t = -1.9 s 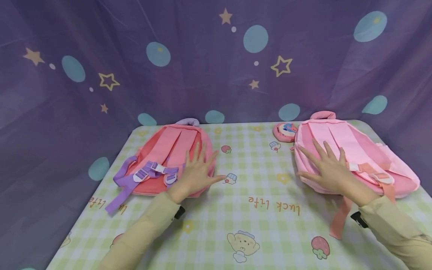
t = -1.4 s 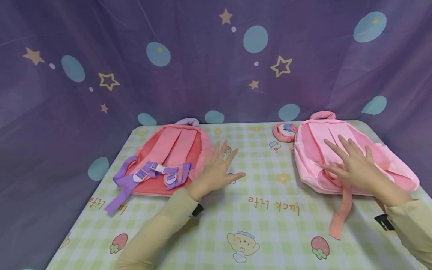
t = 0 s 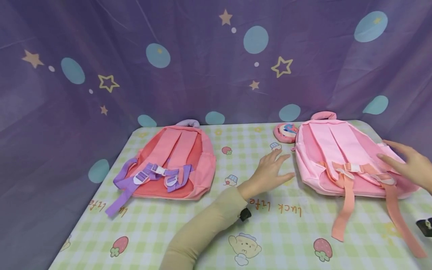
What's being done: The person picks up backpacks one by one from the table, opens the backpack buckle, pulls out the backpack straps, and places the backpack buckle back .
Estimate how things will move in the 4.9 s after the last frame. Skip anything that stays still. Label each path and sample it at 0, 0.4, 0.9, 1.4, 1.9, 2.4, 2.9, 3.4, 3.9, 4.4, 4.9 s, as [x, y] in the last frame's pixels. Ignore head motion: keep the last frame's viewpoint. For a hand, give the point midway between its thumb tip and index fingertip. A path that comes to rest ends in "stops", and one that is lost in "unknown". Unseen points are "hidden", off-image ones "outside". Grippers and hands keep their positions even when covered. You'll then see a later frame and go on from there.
light pink backpack with peach straps: [347, 157] [347, 157] [347, 157] [347, 156] [346, 157] [342, 158] [330, 159] [318, 159] [306, 158] [295, 159] [282, 159]
left hand: [288, 164] [296, 169] [304, 171] [308, 176] [305, 174] [301, 175] [289, 175] [277, 176] [265, 176] [253, 178] [241, 178]
right hand: [378, 147] [382, 148] [386, 156] [385, 164] [377, 168] [374, 172] [365, 173] [353, 172] [341, 172] [328, 173] [316, 173]

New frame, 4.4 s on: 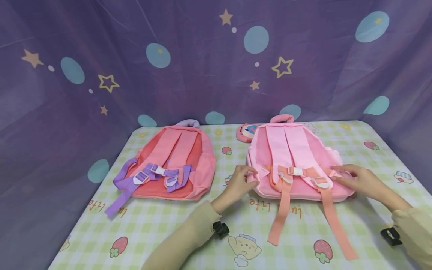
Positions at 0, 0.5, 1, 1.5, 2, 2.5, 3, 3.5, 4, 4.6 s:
light pink backpack with peach straps: [295, 160] [283, 160] [273, 160] [265, 160] [261, 160] stops
left hand: [253, 178] [241, 179] [231, 179] [222, 179] [218, 179] [228, 172] [244, 169] [251, 168] [252, 169] [252, 172]
right hand: [328, 174] [316, 174] [306, 175] [297, 175] [293, 175] [294, 168] [278, 169] [266, 169] [262, 170] [260, 173]

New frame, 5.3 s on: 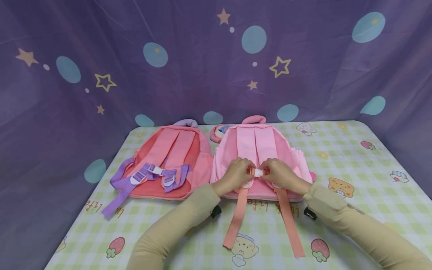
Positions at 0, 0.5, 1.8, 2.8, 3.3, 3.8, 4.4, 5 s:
left hand: [250, 172] [249, 170] [250, 169] [246, 166] [243, 164] [242, 162] stops
right hand: [255, 174] [255, 171] [255, 170] [261, 169] [261, 172] [260, 174] [261, 170] [256, 160]

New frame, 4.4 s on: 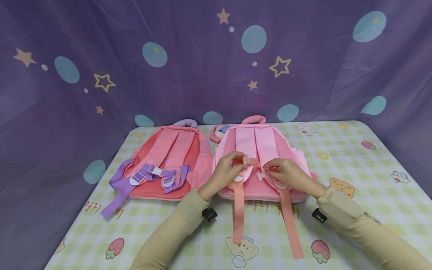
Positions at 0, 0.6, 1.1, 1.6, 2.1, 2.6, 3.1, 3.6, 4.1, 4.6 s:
right hand: [261, 170] [256, 160] [251, 161] [248, 162] stops

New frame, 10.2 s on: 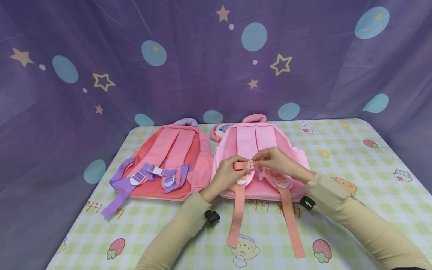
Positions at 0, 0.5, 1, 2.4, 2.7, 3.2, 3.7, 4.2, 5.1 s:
left hand: [245, 166] [245, 166] [245, 166] [243, 167] [242, 168] [241, 170] [241, 173] [242, 171] [243, 168]

